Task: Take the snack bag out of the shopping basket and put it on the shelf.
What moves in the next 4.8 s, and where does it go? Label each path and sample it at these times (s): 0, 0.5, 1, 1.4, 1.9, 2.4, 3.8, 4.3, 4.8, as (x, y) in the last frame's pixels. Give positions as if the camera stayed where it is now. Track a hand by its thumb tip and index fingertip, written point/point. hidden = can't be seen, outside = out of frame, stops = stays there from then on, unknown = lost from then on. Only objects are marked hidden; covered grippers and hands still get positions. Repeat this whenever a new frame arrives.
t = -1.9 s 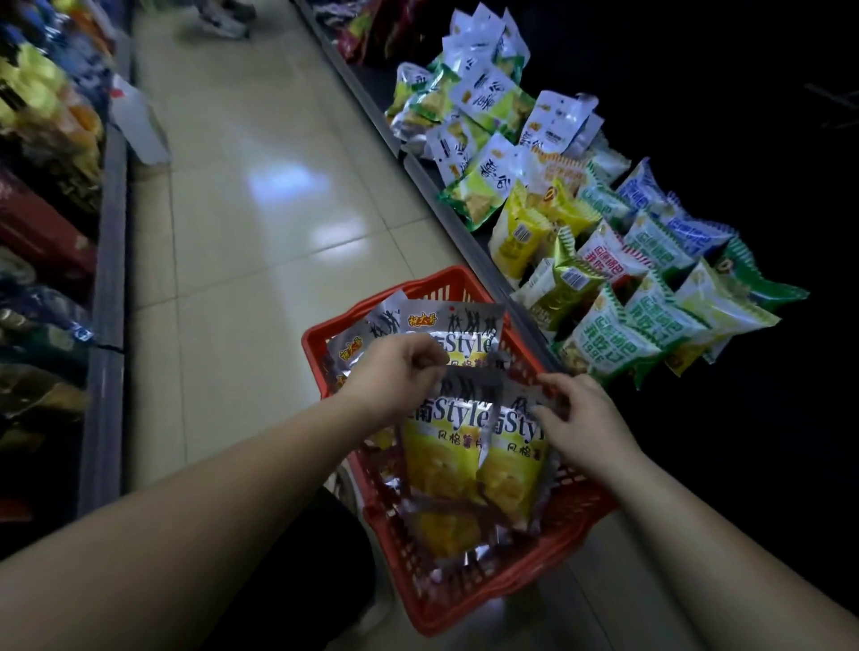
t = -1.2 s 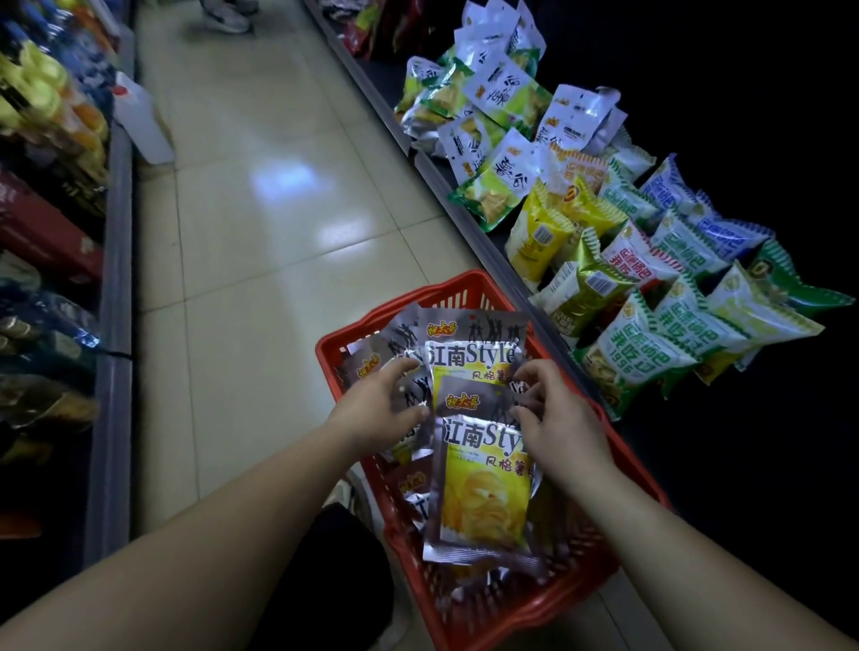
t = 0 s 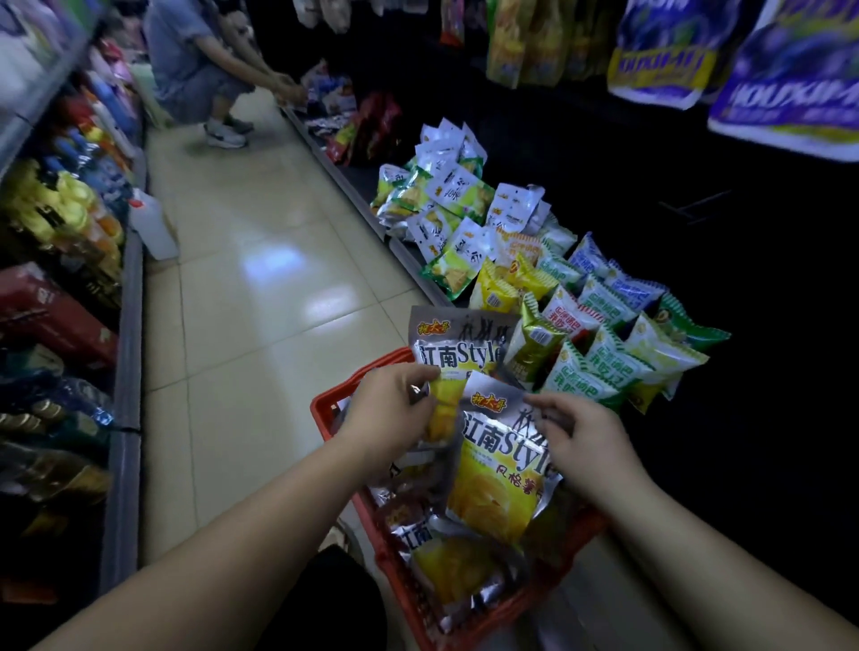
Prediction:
bunch of silver and yellow snack bags: (456, 365) (607, 499) outside outside outside outside stops
bunch of silver and yellow snack bags: (499, 463) (683, 490) outside outside outside outside stops
bunch of silver and yellow snack bags: hidden hidden hidden hidden hidden hidden (493, 567) (495, 552) (466, 559)
left hand: (431, 393)/(441, 370) (571, 510)/(576, 462) outside outside outside outside/(679, 618) (431, 534)/(432, 513) (422, 514)/(431, 488) (432, 470)/(439, 461)
right hand: (543, 426)/(526, 403) (798, 542)/(777, 498) outside outside outside outside (477, 527)/(464, 485) (482, 505)/(476, 502) (452, 496)/(450, 473)

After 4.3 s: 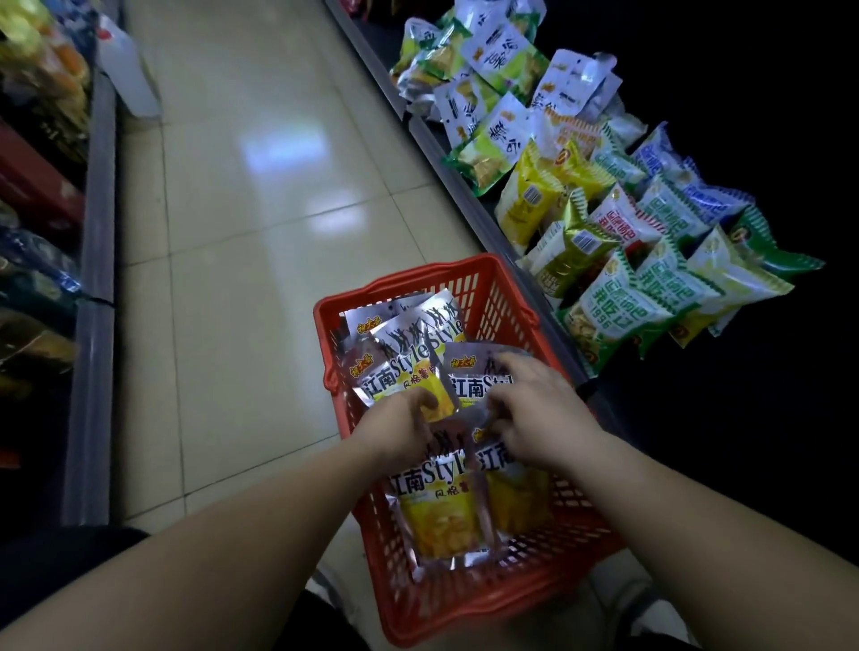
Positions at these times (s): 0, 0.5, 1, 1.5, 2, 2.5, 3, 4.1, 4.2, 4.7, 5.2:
bunch of silver and yellow snack bags: (407, 365) (407, 365) (402, 395) (396, 410) (394, 424) (428, 369) (533, 425) outside outside outside outside
bunch of silver and yellow snack bags: (503, 477) (465, 480) (471, 448) (461, 420) (467, 421) (529, 452) (685, 566) outside outside outside outside
left hand: (422, 426)/(435, 400) (440, 379)/(450, 370) (400, 359)/(411, 328) (407, 354)/(422, 321) (423, 354)/(432, 341) (409, 325)/(432, 322) (496, 339)/(529, 313) outside outside outside outside
right hand: (494, 425)/(489, 421) (461, 411)/(462, 385) (473, 382)/(468, 378) (461, 360)/(459, 359) (471, 351)/(465, 328) (569, 353)/(582, 334) (718, 427)/(690, 401) outside outside outside outside

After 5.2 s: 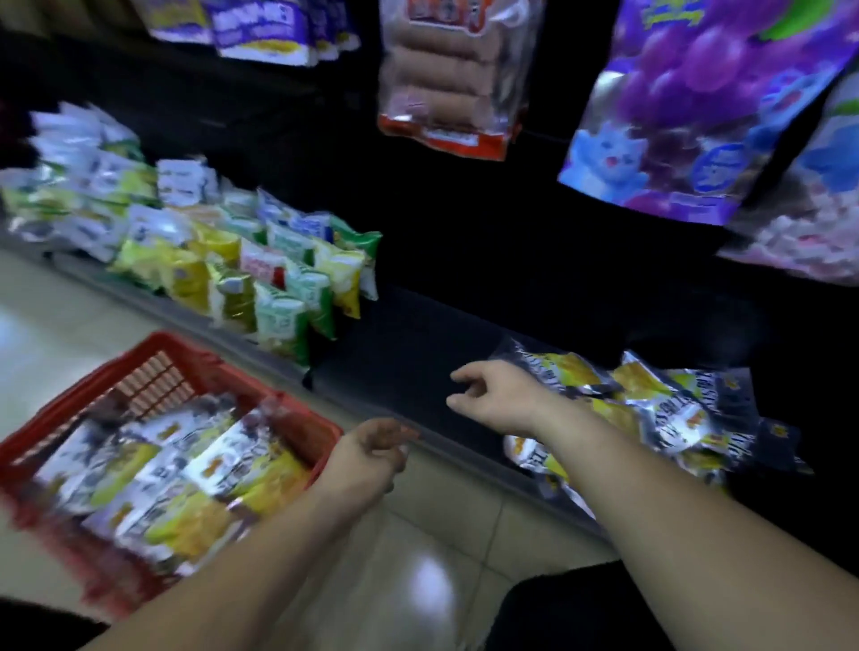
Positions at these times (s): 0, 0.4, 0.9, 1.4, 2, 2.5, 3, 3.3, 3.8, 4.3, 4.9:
bunch of silver and yellow snack bags: hidden (129, 513) (129, 513) (129, 513) (129, 513) (118, 503) (107, 499) (114, 499) (108, 500) (68, 479) outside
bunch of silver and yellow snack bags: hidden (221, 485) (221, 485) (221, 485) (221, 485) (210, 486) (195, 479) (185, 476) (164, 469) (143, 448) (191, 452)
left hand: (402, 451)/(406, 432) (209, 520)/(215, 517) (199, 559)/(195, 559) (171, 500)/(142, 453) (185, 501)/(127, 441) (170, 467)/(134, 422) (151, 446)/(112, 430) (124, 454)/(121, 422) (131, 457)/(144, 435) (84, 445)/(111, 431) outside
right hand: (447, 397)/(452, 376) (218, 482)/(227, 456) (215, 519)/(226, 488) (209, 493)/(180, 436) (216, 492)/(172, 413) (206, 482)/(189, 433) (202, 449)/(177, 420) (203, 438)/(162, 416) (190, 423)/(161, 407) (177, 404)/(146, 400) (234, 373)/(222, 353)

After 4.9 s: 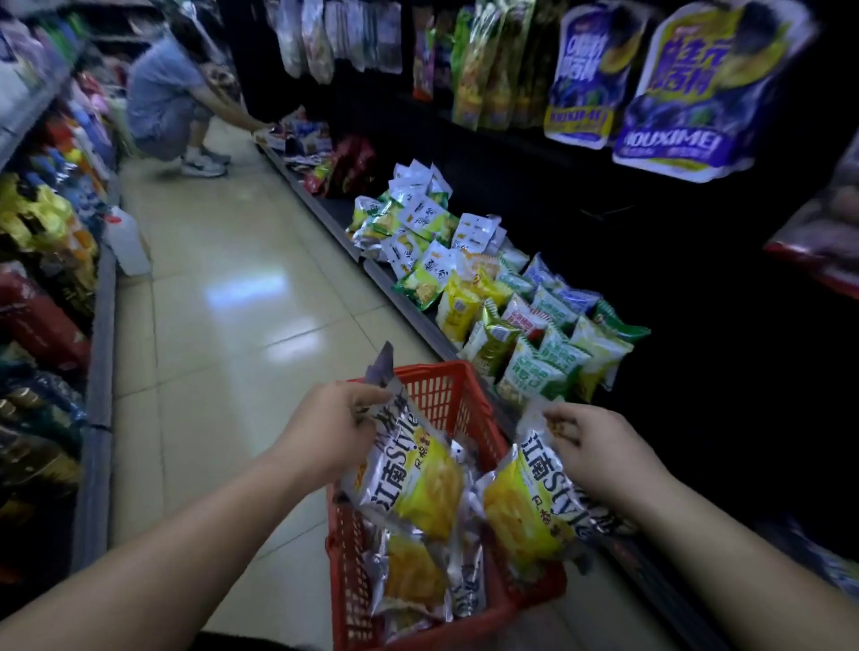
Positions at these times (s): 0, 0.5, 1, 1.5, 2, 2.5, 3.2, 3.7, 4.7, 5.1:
bunch of silver and yellow snack bags: (409, 470) (602, 477) outside outside outside hidden hidden hidden hidden hidden
bunch of silver and yellow snack bags: (537, 499) (735, 523) outside outside outside hidden hidden hidden hidden hidden
bunch of silver and yellow snack bags: (413, 570) (413, 570) (413, 570) (413, 570) (413, 570) (413, 570) (418, 560) (417, 581) (417, 537) (416, 495)
bunch of silver and yellow snack bags: hidden hidden hidden hidden (449, 466) (449, 466) (435, 473) (431, 485) (447, 462) (470, 417)
left hand: (366, 419)/(393, 387) (549, 423)/(551, 389) (858, 517)/(843, 479) outside outside/(836, 613) (458, 526)/(448, 506) (421, 510)/(399, 479) (427, 520)/(380, 477) (412, 473)/(407, 454) (413, 426)/(402, 395)
right hand: (552, 433)/(539, 408) (749, 476)/(758, 451) outside outside outside (503, 504)/(513, 504) (418, 446)/(429, 434) (427, 489)/(433, 441) (451, 433)/(423, 408) (482, 387)/(451, 344)

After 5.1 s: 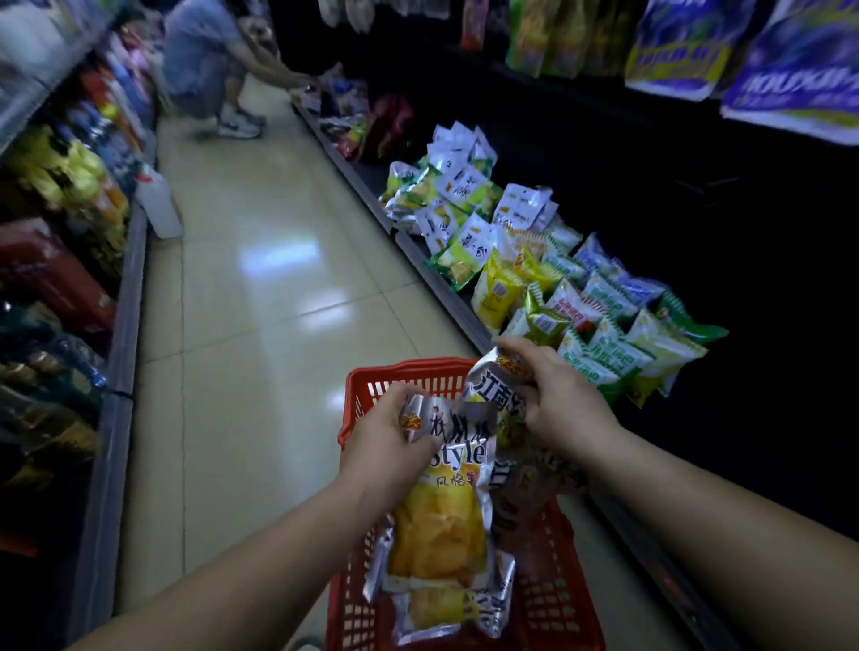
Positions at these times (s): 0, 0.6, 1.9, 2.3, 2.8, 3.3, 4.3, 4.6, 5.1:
bunch of silver and yellow snack bags: (440, 510) (509, 566) outside (837, 614) (824, 590) (824, 590) hidden hidden hidden
bunch of silver and yellow snack bags: (507, 423) (613, 512) outside outside stops
single silver and yellow snack bag: hidden hidden hidden (463, 563) (463, 563) (463, 563) (466, 523) (477, 460) (619, 483)
left hand: (442, 435)/(431, 399) (525, 486)/(548, 436) outside outside/(811, 570) (627, 567)/(634, 529) (448, 578)/(439, 534) (454, 523)/(445, 513) (463, 465)/(450, 406) (568, 476)/(590, 455)
right hand: (527, 394)/(493, 342) (622, 450)/(612, 413) outside outside (739, 558)/(722, 527) (469, 521)/(475, 522) (477, 479)/(470, 462) (483, 441)/(496, 408) (638, 492)/(651, 427)

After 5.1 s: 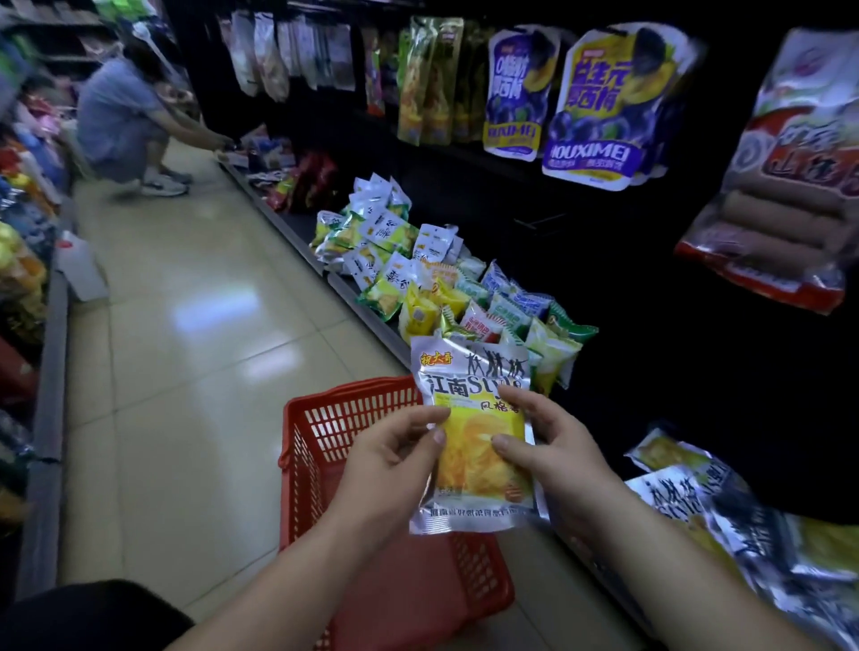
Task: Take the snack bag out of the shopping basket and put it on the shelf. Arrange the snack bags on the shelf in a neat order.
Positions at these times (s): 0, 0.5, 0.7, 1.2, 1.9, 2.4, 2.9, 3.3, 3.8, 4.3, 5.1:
single silver and yellow snack bag: (472, 436) (564, 426) (610, 417) (692, 458) (673, 488) (659, 493) (718, 526) (713, 512) (705, 525) stops
silver and yellow snack bag: outside outside outside outside outside outside outside outside outside outside (823, 628)
left hand: (436, 437)/(448, 419) (551, 421)/(548, 375) (612, 454)/(598, 372) (673, 487)/(679, 414) (654, 488)/(666, 437) (650, 534)/(657, 490) (729, 583)/(724, 521) (720, 571)/(719, 530) outside outside (795, 634)/(819, 625)
right hand: (491, 443)/(496, 395) (579, 430)/(584, 386) (619, 418)/(634, 368) (717, 466)/(734, 419) (699, 493)/(702, 450) (685, 550)/(698, 515) (775, 609)/(775, 557) (801, 581)/(796, 554) outside outside (835, 623)/(840, 597)

